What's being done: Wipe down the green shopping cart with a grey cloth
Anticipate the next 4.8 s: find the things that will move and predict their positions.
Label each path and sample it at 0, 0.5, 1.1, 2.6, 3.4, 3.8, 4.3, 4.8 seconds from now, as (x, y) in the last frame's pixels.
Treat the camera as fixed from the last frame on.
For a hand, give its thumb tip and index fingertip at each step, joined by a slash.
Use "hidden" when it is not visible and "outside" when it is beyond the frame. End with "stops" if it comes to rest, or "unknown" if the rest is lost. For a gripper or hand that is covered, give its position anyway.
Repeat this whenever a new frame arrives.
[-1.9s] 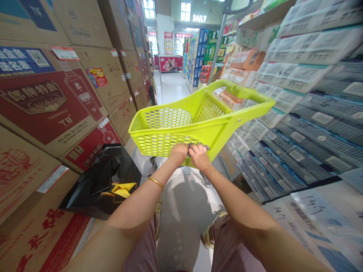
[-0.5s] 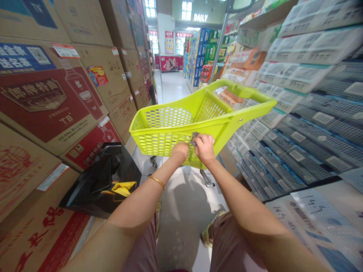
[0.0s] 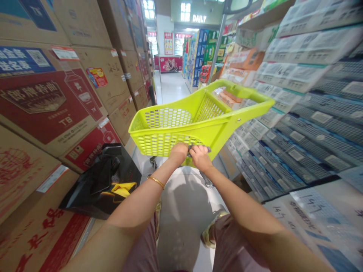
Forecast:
grey cloth: (194, 147) (193, 140) (195, 151) (193, 141) (192, 144) (195, 141) (195, 147) (194, 145)
right hand: (191, 155)/(190, 155) (195, 145)/(191, 141) (191, 158)/(190, 158) (193, 147)/(190, 145) (193, 147)/(190, 145) (195, 148)/(192, 146) (194, 152)/(191, 151) (193, 152)/(191, 151)

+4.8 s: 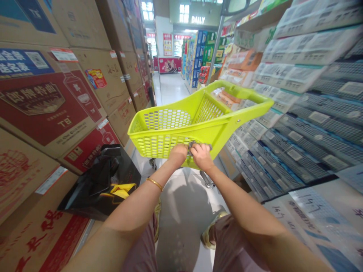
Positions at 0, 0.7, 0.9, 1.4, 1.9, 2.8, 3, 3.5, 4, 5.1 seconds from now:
grey cloth: (193, 145) (195, 138) (195, 146) (195, 144) (196, 146) (192, 142) (193, 147) (194, 156) (195, 142) (195, 148)
left hand: (184, 150)/(185, 150) (184, 151)/(186, 150) (183, 152)/(186, 148) (188, 156)/(188, 156) (187, 155)/(189, 155) (185, 154)/(187, 154) stops
right hand: (192, 153)/(190, 151) (195, 145)/(191, 141) (192, 154)/(190, 152) (197, 148)/(194, 146) (193, 153)/(191, 152) (193, 150)/(189, 147) (192, 154)/(189, 150) (191, 162)/(190, 162) (196, 147)/(193, 144) (192, 155)/(190, 154)

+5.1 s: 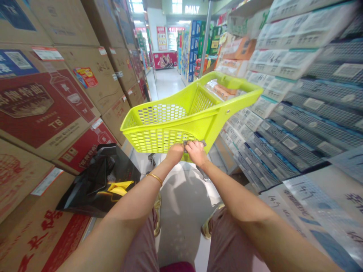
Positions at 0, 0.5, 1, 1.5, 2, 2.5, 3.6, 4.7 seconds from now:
grey cloth: (189, 143) (189, 149) (188, 142) (189, 150) (188, 142) (189, 148) (187, 141) (192, 139)
right hand: (187, 150)/(185, 149) (186, 154)/(185, 154) (186, 148)/(185, 147) (186, 156)/(184, 155) (188, 148)/(186, 146) (187, 153)/(185, 153) (187, 145)/(184, 143) (193, 144)/(191, 142)

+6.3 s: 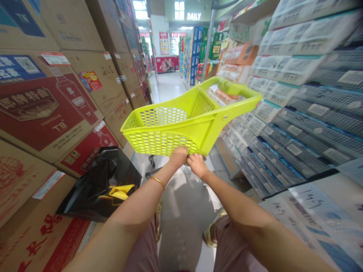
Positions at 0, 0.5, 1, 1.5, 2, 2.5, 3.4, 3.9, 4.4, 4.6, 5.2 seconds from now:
grey cloth: (192, 156) (191, 148) (191, 154) (191, 150) (191, 150) (191, 151) (192, 154) (193, 150) (191, 146) (193, 138) (196, 139)
left hand: (183, 152)/(185, 152) (184, 151)/(186, 153) (184, 152)/(186, 152) (185, 152)/(186, 153) (185, 152)/(186, 153) (185, 152)/(186, 153) (184, 153)/(186, 153) (185, 152)/(186, 153) (184, 152)/(186, 154) (184, 152)/(186, 154) (190, 142)/(191, 140)
right hand: (189, 163)/(187, 163) (190, 153)/(188, 150) (189, 160)/(186, 159) (190, 154)/(187, 153) (190, 154)/(188, 152) (189, 156)/(187, 156) (189, 160)/(188, 160) (190, 156)/(189, 155) (192, 148)/(189, 147) (194, 144)/(191, 142) (196, 144)/(193, 142)

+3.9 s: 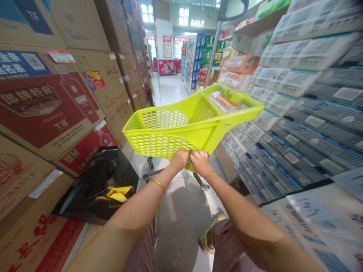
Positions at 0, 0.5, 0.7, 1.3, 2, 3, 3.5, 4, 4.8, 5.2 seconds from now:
green shopping cart: (186, 129) (186, 131) (185, 130) (183, 129) (183, 127) (181, 125) (183, 121) stops
grey cloth: (193, 153) (192, 150) (194, 143) (197, 143) (198, 136) (195, 137) (193, 126) (189, 131) (190, 127) (189, 135)
left hand: (186, 155)/(187, 156) (185, 156)/(186, 158) (185, 156)/(186, 158) (191, 146)/(193, 144) (191, 143)/(191, 145) (190, 142)/(189, 147) (183, 124)/(184, 121) (184, 125)/(186, 126) stops
right hand: (191, 160)/(189, 159) (193, 152)/(190, 151) (195, 148)/(192, 146) (197, 148)/(195, 146) (197, 140)/(195, 138) (194, 140)/(193, 140) (192, 131)/(189, 128) (190, 136)/(187, 134) (191, 133)/(187, 129) (186, 142)/(183, 140)

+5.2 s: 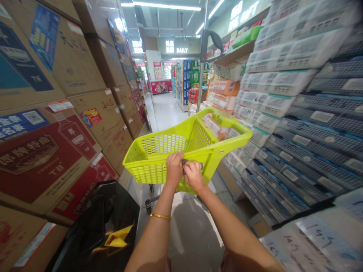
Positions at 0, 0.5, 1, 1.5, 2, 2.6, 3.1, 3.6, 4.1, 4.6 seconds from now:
green shopping cart: (182, 153) (184, 154) (184, 154) (183, 154) (183, 154) (186, 155) (186, 155) (186, 155) (187, 155) (192, 158)
grey cloth: (187, 163) (187, 159) (190, 159) (191, 156) (198, 148) (202, 147) (187, 154) (206, 146) (185, 154) (183, 158)
left hand: (180, 157)/(185, 155) (182, 161)/(186, 156) (181, 159)/(186, 155) (181, 157)/(185, 155) (183, 156)/(186, 156) (184, 157)/(187, 156) (185, 157)/(187, 160) (185, 157)/(188, 157) (180, 160)/(183, 157) (180, 164)/(182, 165)
right hand: (186, 170)/(182, 169) (188, 166)/(184, 162) (191, 165)/(187, 160) (193, 162)/(190, 157) (199, 154)/(196, 146) (204, 152)/(201, 144) (191, 158)/(187, 151) (209, 151)/(206, 142) (189, 158)/(185, 153) (182, 160)/(184, 158)

